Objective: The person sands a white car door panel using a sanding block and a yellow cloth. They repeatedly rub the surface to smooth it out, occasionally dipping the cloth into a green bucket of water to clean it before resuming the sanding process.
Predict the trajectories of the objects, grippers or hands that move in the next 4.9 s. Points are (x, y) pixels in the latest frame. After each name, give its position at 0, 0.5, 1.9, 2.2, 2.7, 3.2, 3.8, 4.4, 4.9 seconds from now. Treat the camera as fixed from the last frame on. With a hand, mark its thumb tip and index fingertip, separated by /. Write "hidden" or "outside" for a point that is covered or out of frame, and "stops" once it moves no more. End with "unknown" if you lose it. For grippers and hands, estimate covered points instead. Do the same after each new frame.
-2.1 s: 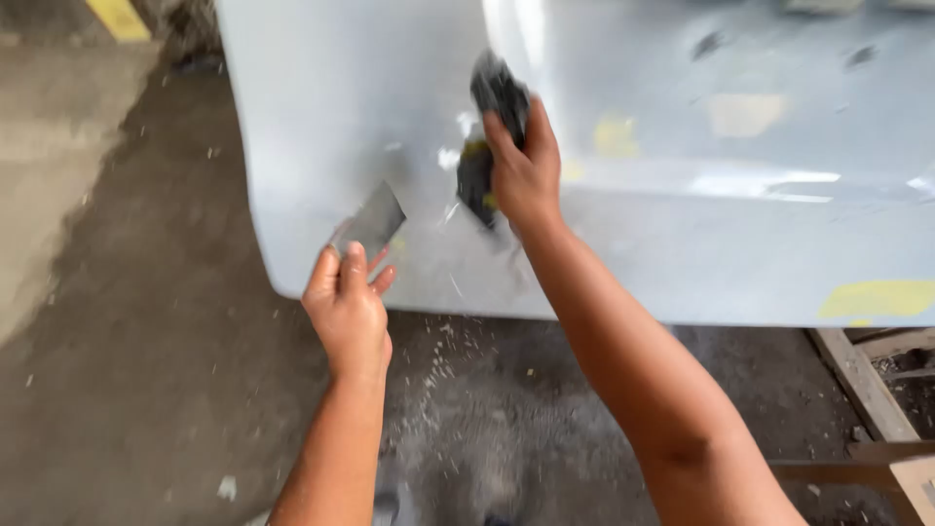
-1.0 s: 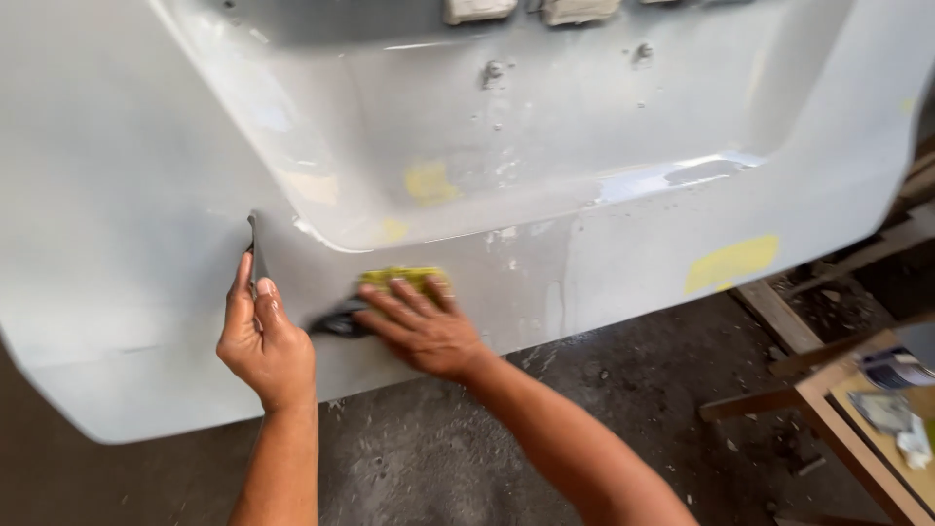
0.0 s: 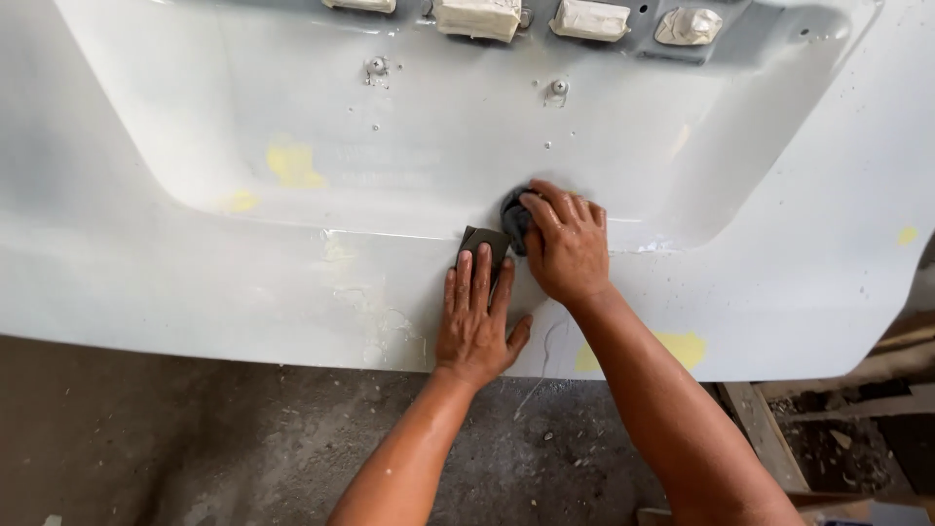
dark grey sandpaper block: (482, 254) (501, 271) (348, 244) (498, 251) (488, 290) (454, 276) (325, 257) (471, 301) (500, 313)
yellow and grey cloth: (532, 219) (535, 198) (532, 187) (530, 189) (526, 188) stops
left hand: (515, 308)/(488, 255) (539, 340)/(512, 279) (446, 299)/(407, 240) (539, 318)/(521, 259) (512, 352)/(500, 295) (494, 338)/(476, 280) (429, 261)/(364, 229) (517, 362)/(484, 301) (532, 384)/(507, 319)
right hand: (535, 227)/(528, 195) (506, 221)/(505, 184) (521, 195)/(516, 170) (523, 193)/(518, 167) (517, 195)/(512, 170) (519, 193)/(514, 166) (526, 191)/(518, 166) (518, 191)/(513, 166) (518, 188)/(514, 162)

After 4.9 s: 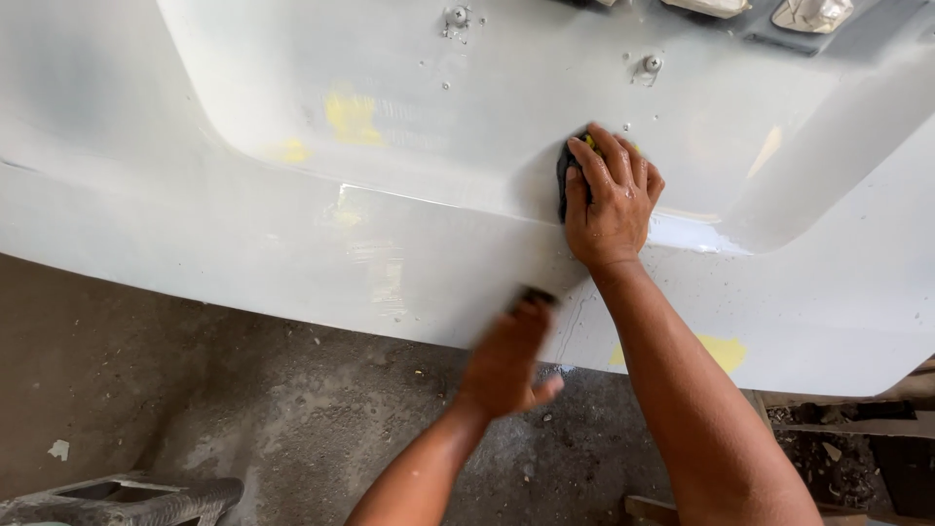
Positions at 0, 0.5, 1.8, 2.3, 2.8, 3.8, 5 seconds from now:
dark grey sandpaper block: (533, 304) (502, 317) (361, 306) (413, 309) (376, 287) (290, 203) (493, 333)
yellow and grey cloth: (581, 168) (512, 178) (419, 177) (509, 176) (507, 178) (534, 161) (517, 166)
left hand: (559, 381)/(540, 310) (542, 384)/(511, 318) (421, 345)/(376, 300) (455, 360)/(423, 305) (430, 323)/(387, 280) (411, 229)/(337, 190) (521, 396)/(507, 336)
right hand: (575, 173)/(574, 144) (478, 198)/(477, 162) (398, 219)/(384, 172) (482, 208)/(485, 165) (486, 206)/(485, 167) (531, 174)/(524, 142) (519, 174)/(511, 138)

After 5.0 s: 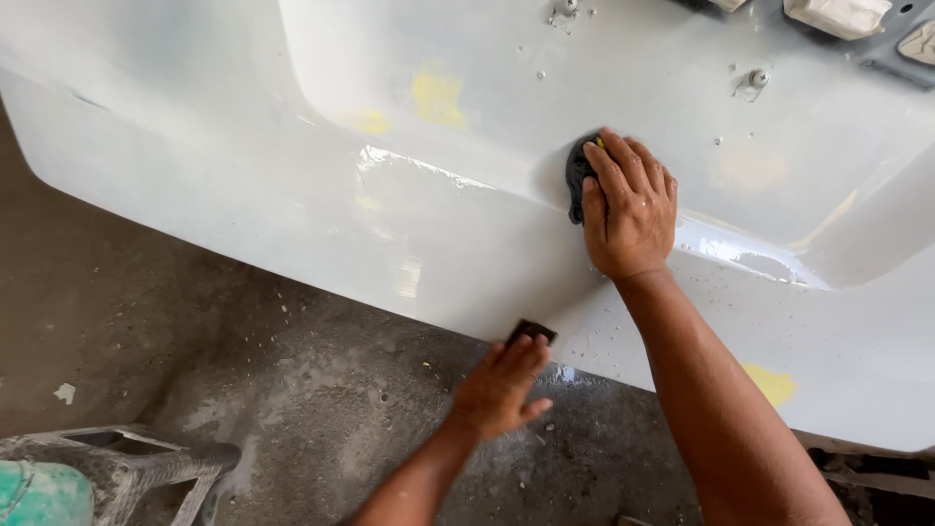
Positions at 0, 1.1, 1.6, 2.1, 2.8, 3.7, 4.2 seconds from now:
dark grey sandpaper block: (530, 339) (557, 312) (576, 294) (577, 260) (258, 160) (284, 251) (281, 247)
yellow and grey cloth: (593, 172) (599, 171) (605, 173) (610, 173) (614, 179) (409, 242) (447, 256)
left hand: (551, 407)/(544, 344) (571, 381)/(569, 311) (584, 363)/(581, 291) (581, 330)/(576, 261) (382, 183)/(308, 142) (344, 287)/(296, 244) (358, 273)/(293, 238)
right hand: (593, 181)/(591, 143) (602, 183)/(600, 145) (605, 183)/(601, 148) (610, 180)/(607, 147) (612, 186)/(613, 149) (397, 284)/(358, 252) (444, 278)/(422, 241)

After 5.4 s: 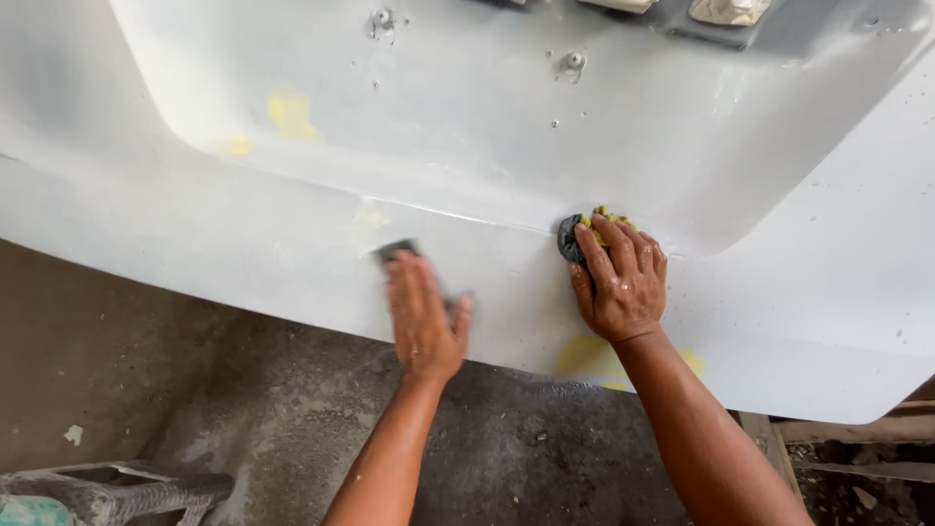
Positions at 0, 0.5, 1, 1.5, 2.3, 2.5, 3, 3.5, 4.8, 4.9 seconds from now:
dark grey sandpaper block: (399, 259) (346, 238) (391, 224) (403, 224) (467, 203) (486, 219) (554, 295) (558, 313) (435, 281) (544, 313)
yellow and grey cloth: (593, 237) (611, 233) (641, 214) (632, 214) (621, 212) (621, 214) (618, 211) (582, 195) (594, 213) (587, 215)
left hand: (486, 309)/(446, 256) (464, 253)/(393, 222) (494, 250)/(430, 215) (491, 243)/(419, 218) (531, 260)/(477, 204) (568, 265)/(500, 216) (578, 346)/(528, 277) (579, 378)/(549, 314) (511, 330)/(455, 282) (593, 380)/(555, 317)
right hand: (574, 262)/(580, 225) (600, 250)/(605, 218) (634, 226)/(637, 200) (627, 228)/(629, 197) (620, 220)/(615, 192) (618, 218)/(615, 191) (599, 220)/(602, 190) (563, 222)/(566, 186) (567, 216)/(577, 188) (568, 211)/(578, 183)

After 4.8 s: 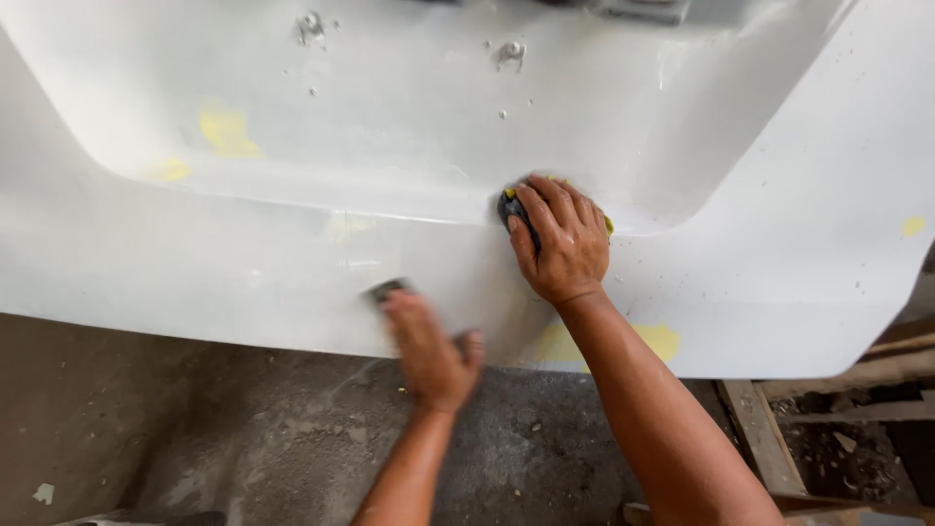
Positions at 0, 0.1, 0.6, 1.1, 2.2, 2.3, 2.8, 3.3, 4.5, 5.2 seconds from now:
dark grey sandpaper block: (392, 297) (509, 317) (520, 340) (522, 345) (538, 316) (359, 277) (354, 236) (340, 231) (522, 334) (267, 318)
yellow and grey cloth: (541, 210) (534, 213) (542, 206) (530, 211) (559, 220) (613, 215) (632, 217) (634, 219) (632, 224) (623, 262)
left hand: (475, 338)/(413, 295) (565, 379)/(521, 319) (547, 404)/(508, 342) (552, 408)/(523, 348) (551, 386)/(540, 323) (452, 320)/(405, 275) (441, 269)/(375, 236) (441, 255)/(361, 228) (548, 409)/(535, 345) (347, 340)/(282, 311)
right hand: (515, 216)/(521, 187) (515, 211)/(521, 181) (513, 216)/(518, 187) (508, 214)/(513, 186) (553, 228)/(552, 195) (607, 222)/(611, 193) (616, 231)/(623, 197) (615, 231)/(622, 199) (613, 241)/(629, 204) (597, 280)/(625, 242)

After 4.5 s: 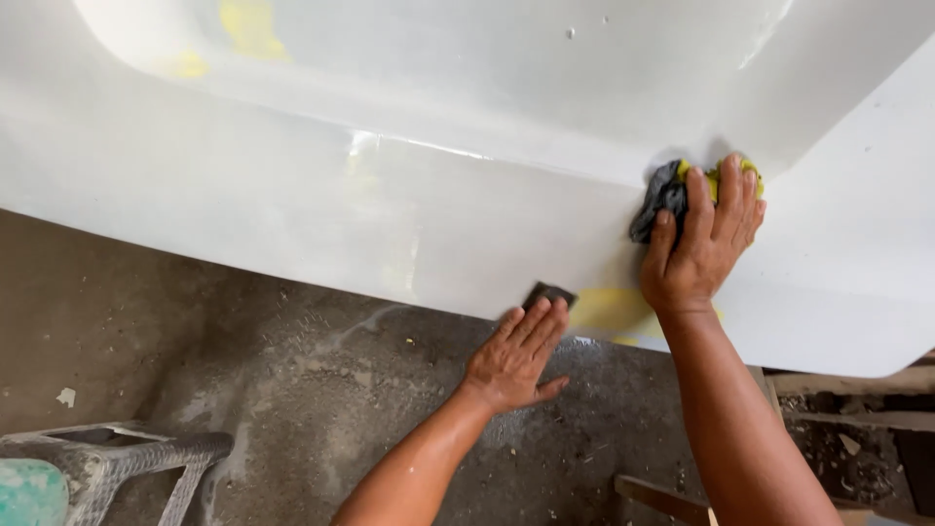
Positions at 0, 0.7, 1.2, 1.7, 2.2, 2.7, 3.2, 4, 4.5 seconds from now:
dark grey sandpaper block: (548, 302) (287, 255) (280, 256) (401, 207) (634, 228) (627, 229) (585, 234) (539, 228) (524, 235)
yellow and grey cloth: (692, 193) (674, 235) (431, 261) (623, 274) (675, 289) (609, 253) (493, 196) (550, 135) (542, 132)
left hand: (566, 382)/(561, 315) (367, 287)/(303, 249) (352, 285)/(292, 247) (491, 261)/(425, 207) (644, 307)/(658, 234) (589, 309)/(602, 257) (487, 182)/(484, 159) (590, 152)/(583, 126) (579, 152)/(574, 124)
right hand: (667, 210)/(693, 170) (640, 253)/(680, 214) (421, 295)/(384, 265) (599, 297)/(599, 264) (672, 300)/(690, 261) (610, 258)/(637, 229) (542, 255)/(586, 214) (482, 289)/(531, 233) (498, 290)/(548, 232)

